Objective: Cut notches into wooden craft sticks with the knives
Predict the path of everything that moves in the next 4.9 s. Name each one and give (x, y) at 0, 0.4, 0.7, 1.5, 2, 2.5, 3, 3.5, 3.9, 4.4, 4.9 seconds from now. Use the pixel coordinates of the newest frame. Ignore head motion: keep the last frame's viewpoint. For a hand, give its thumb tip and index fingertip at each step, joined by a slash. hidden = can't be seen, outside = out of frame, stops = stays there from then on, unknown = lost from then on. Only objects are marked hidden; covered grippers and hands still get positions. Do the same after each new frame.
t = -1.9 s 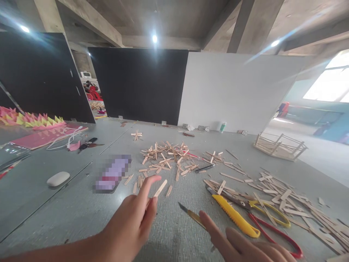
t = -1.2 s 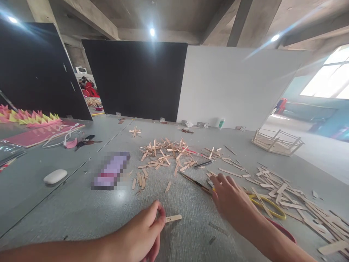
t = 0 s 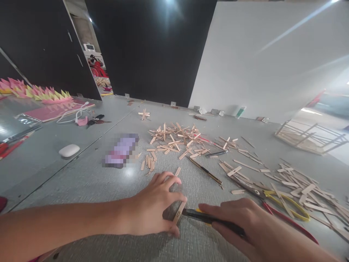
wooden craft stick: (179, 212) (180, 217) (180, 218) (181, 216) (181, 216) (181, 216) (182, 213) (176, 224) (180, 217) (177, 220) (177, 220)
yellow utility knife: (218, 222) (215, 222) (215, 223) (217, 224) (217, 225) (218, 227) (218, 225) (233, 216) (230, 206) (228, 215) (223, 219)
left hand: (181, 243)/(188, 205) (183, 247)/(188, 206) (188, 249)/(189, 206) (190, 246)/(188, 206) (187, 246)/(188, 206) (190, 246)/(189, 206) (193, 236)/(191, 211) (197, 218)/(195, 217) (184, 246)/(189, 204) (181, 248)/(193, 211) (180, 242)/(193, 211)
right hand: (212, 223)/(199, 220) (210, 225)/(197, 220) (210, 227)/(198, 223) (211, 226)/(201, 225) (210, 225)/(200, 222) (212, 225)/(198, 217) (226, 227)/(197, 214) (202, 217)/(202, 209) (196, 206)/(195, 211) (187, 214)/(191, 218) (186, 210)/(190, 219)

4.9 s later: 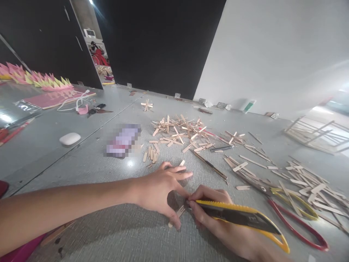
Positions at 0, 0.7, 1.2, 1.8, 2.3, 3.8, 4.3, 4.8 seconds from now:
yellow utility knife: (237, 217) (236, 224) (239, 225) (241, 226) (240, 223) (243, 229) (239, 222) (240, 224)
left hand: (182, 235)/(196, 205) (184, 239)/(192, 206) (183, 234)/(190, 209) stops
right hand: (190, 203)/(193, 212) (186, 202)/(196, 217) (188, 199)/(197, 221) (189, 200)/(197, 223) (189, 200)/(197, 220) stops

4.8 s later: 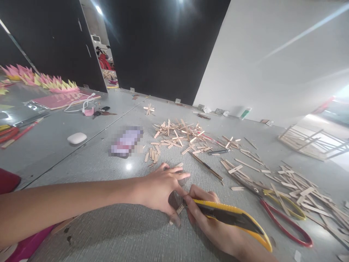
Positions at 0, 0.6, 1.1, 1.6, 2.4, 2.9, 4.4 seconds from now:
wooden craft stick: (179, 210) (179, 209) (180, 209) (179, 209) (180, 210) (179, 208) (186, 174)
yellow utility knife: (232, 218) (231, 219) (233, 219) (232, 217) (231, 223) (242, 222) (247, 197)
left hand: (182, 233)/(189, 207) (182, 231)/(186, 207) (182, 229)/(187, 207) (183, 232)/(187, 206) (183, 226)/(185, 207) (179, 227)/(191, 204) (182, 172)/(191, 175)
right hand: (186, 196)/(194, 214) (187, 198)/(194, 214) (187, 198)/(193, 218) (187, 196)/(194, 215) (185, 198)/(193, 217) (189, 196)/(196, 215) (254, 178)/(233, 166)

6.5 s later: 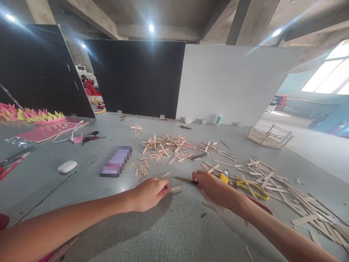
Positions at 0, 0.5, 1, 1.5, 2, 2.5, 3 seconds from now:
wooden craft stick: (172, 190) (172, 191) (169, 193) (168, 193) (169, 199) stops
slim dark craft knife: hidden (192, 179) (195, 173) (198, 190) (194, 193) (190, 201) (191, 204)
left hand: (171, 189)/(166, 194) (169, 192)/(167, 197) (167, 194)/(165, 199) (165, 196)/(164, 200) (168, 202)/(164, 208) (169, 203)/(162, 211) (171, 203)/(164, 212)

